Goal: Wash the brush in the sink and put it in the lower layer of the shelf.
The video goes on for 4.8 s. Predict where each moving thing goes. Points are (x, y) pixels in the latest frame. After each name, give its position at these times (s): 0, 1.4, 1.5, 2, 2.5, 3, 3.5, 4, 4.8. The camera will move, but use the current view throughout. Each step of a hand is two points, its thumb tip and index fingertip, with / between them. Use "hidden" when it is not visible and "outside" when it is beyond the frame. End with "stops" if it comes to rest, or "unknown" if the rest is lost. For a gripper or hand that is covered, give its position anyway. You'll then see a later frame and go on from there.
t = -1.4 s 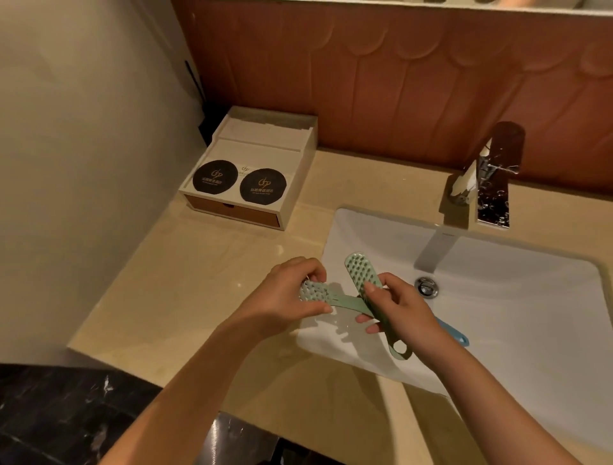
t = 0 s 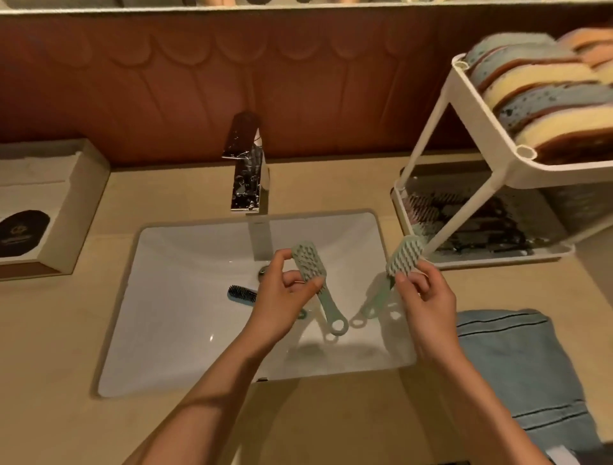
green scrub brush: (395, 274) (490, 228) stops
green scrub brush: (320, 286) (406, 277) (406, 280) (426, 294) (469, 284) (517, 247) (497, 227) (508, 220) (504, 227)
left hand: (322, 277)/(311, 254) (400, 256)/(398, 246) (400, 259)/(400, 249) (426, 283)/(417, 273) (462, 269)/(445, 258) (463, 225)/(445, 224) (459, 225)/(445, 222) (463, 230)/(451, 220) (273, 330)/(278, 336)
right hand: (396, 273)/(400, 260) (487, 215)/(486, 215) (486, 215)/(485, 216) (471, 260)/(467, 254) (467, 290)/(462, 280) (522, 243)/(524, 224) (511, 222)/(501, 208) (500, 232)/(500, 216) (337, 324)/(335, 322)

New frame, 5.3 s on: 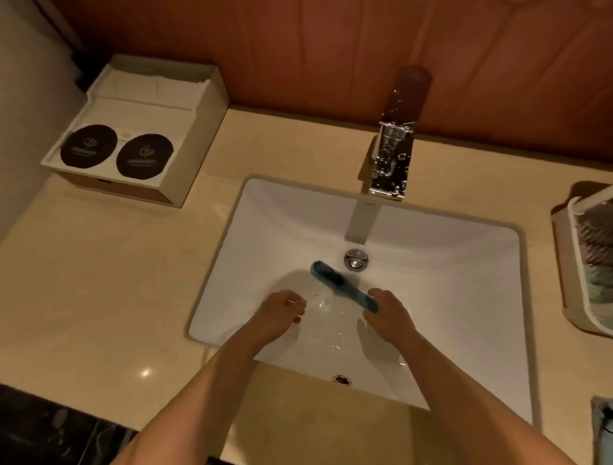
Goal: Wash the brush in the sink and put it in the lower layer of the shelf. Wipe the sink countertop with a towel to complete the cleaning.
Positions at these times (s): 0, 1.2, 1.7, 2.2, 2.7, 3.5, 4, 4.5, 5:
blue brush with black bristles: (346, 287) (385, 278) (492, 310) (609, 361) outside outside outside outside outside
blue striped towel: (604, 436) (604, 436) (604, 436) (604, 436) (604, 436) (604, 436) (604, 436) (604, 436) outside
left hand: (305, 299)/(305, 301) (370, 310)/(377, 302) (454, 325)/(452, 326) (610, 382)/(564, 381) outside outside outside outside outside/(612, 400)
right hand: (367, 311)/(366, 304) (373, 293)/(364, 297) (463, 309)/(449, 309) (596, 370)/(588, 388) outside outside outside outside outside

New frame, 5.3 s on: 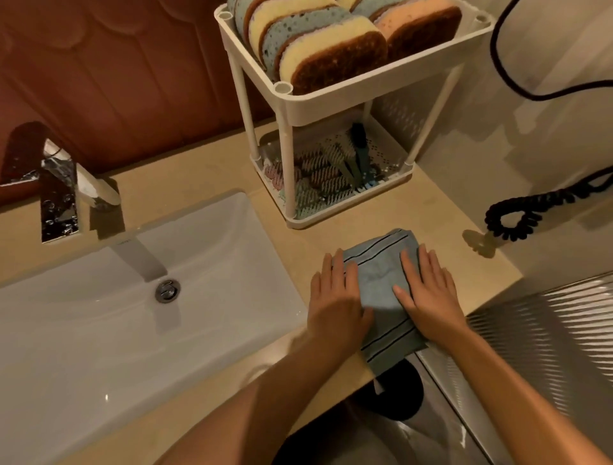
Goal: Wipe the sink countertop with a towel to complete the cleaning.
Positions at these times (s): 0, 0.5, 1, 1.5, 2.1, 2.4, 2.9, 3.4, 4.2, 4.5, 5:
blue striped towel: (382, 299) (383, 299) (336, 273) (343, 287) (289, 396) (170, 459) outside outside outside outside outside
left hand: (369, 318)/(350, 273) (380, 309)/(354, 275) (328, 269)/(307, 231) (340, 285)/(313, 255) (275, 409)/(257, 356) outside/(122, 425) outside outside outside outside outside
right hand: (394, 282)/(406, 247) (381, 265)/(388, 245) (333, 249)/(343, 225) (341, 266)/(348, 244) (286, 376)/(306, 335) outside/(194, 400) outside/(117, 434) outside outside outside outside

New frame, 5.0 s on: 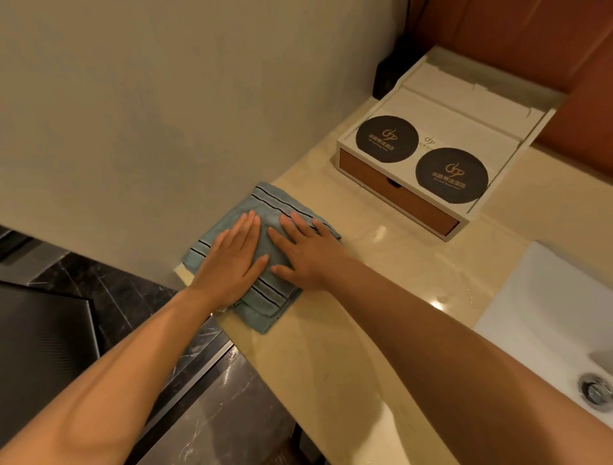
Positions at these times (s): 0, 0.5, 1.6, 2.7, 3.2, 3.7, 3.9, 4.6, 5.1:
blue striped towel: (261, 255) (302, 227) (396, 369) (507, 274) (543, 224) (564, 202) (561, 202) (601, 231) outside
left hand: (268, 256)/(255, 214) (312, 220)/(302, 187) (423, 393)/(400, 336) (525, 277)/(536, 232) (575, 220)/(552, 190) (595, 188)/(579, 158) (583, 161)/(574, 139) outside outside
right hand: (270, 262)/(269, 223) (320, 237)/(317, 197) (438, 414)/(433, 342) (588, 273)/(581, 256) outside outside (589, 183)/(584, 171) outside outside

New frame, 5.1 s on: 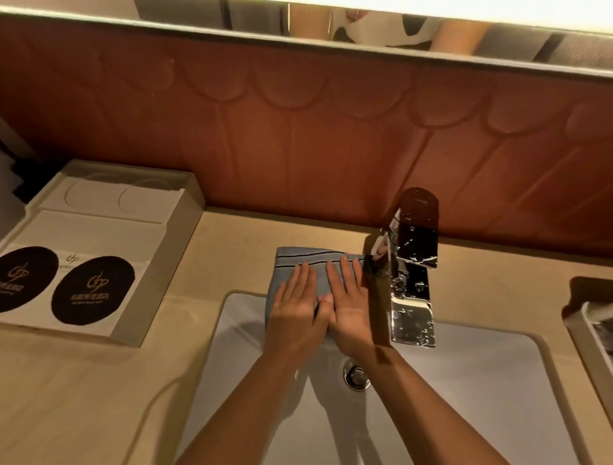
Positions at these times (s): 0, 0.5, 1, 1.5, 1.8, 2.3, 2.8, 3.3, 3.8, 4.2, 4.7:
blue striped towel: (316, 295) (403, 332) (468, 329) (466, 308) (470, 291) (475, 285) (501, 309) (540, 349) (572, 424) outside outside
left hand: (330, 295)/(311, 260) (415, 343)/(403, 326) (479, 332)/(427, 285) (459, 293)/(442, 265) (460, 267)/(442, 246) (449, 241)/(449, 238) (442, 327)/(422, 320) (481, 354)/(477, 346) (525, 409)/(508, 399) outside/(546, 452) outside
right hand: (325, 290)/(333, 261) (381, 345)/(395, 300) (453, 312)/(450, 280) (451, 294)/(461, 261) (454, 269)/(461, 242) (448, 262)/(453, 250) (484, 288)/(499, 260) (510, 327)/(531, 295) (534, 384)/(543, 340) outside/(566, 425) outside

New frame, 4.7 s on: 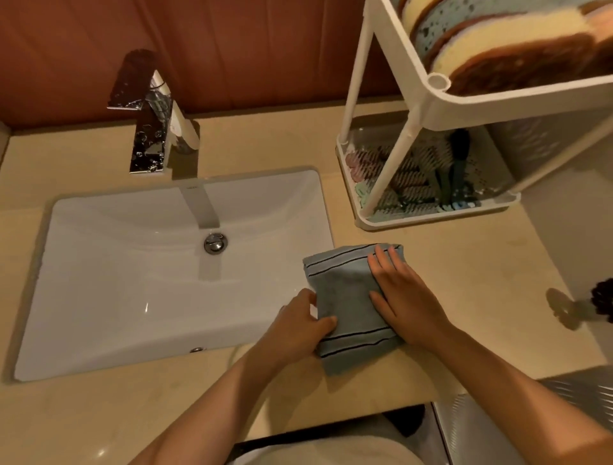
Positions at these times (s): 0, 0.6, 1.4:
blue striped towel: (356, 305) (420, 329) (439, 339)
left hand: (337, 312)/(328, 300) (403, 338)/(383, 310) (249, 295)/(250, 288)
right hand: (370, 291)/(371, 257) (436, 311)/(435, 277) (316, 261)/(304, 248)

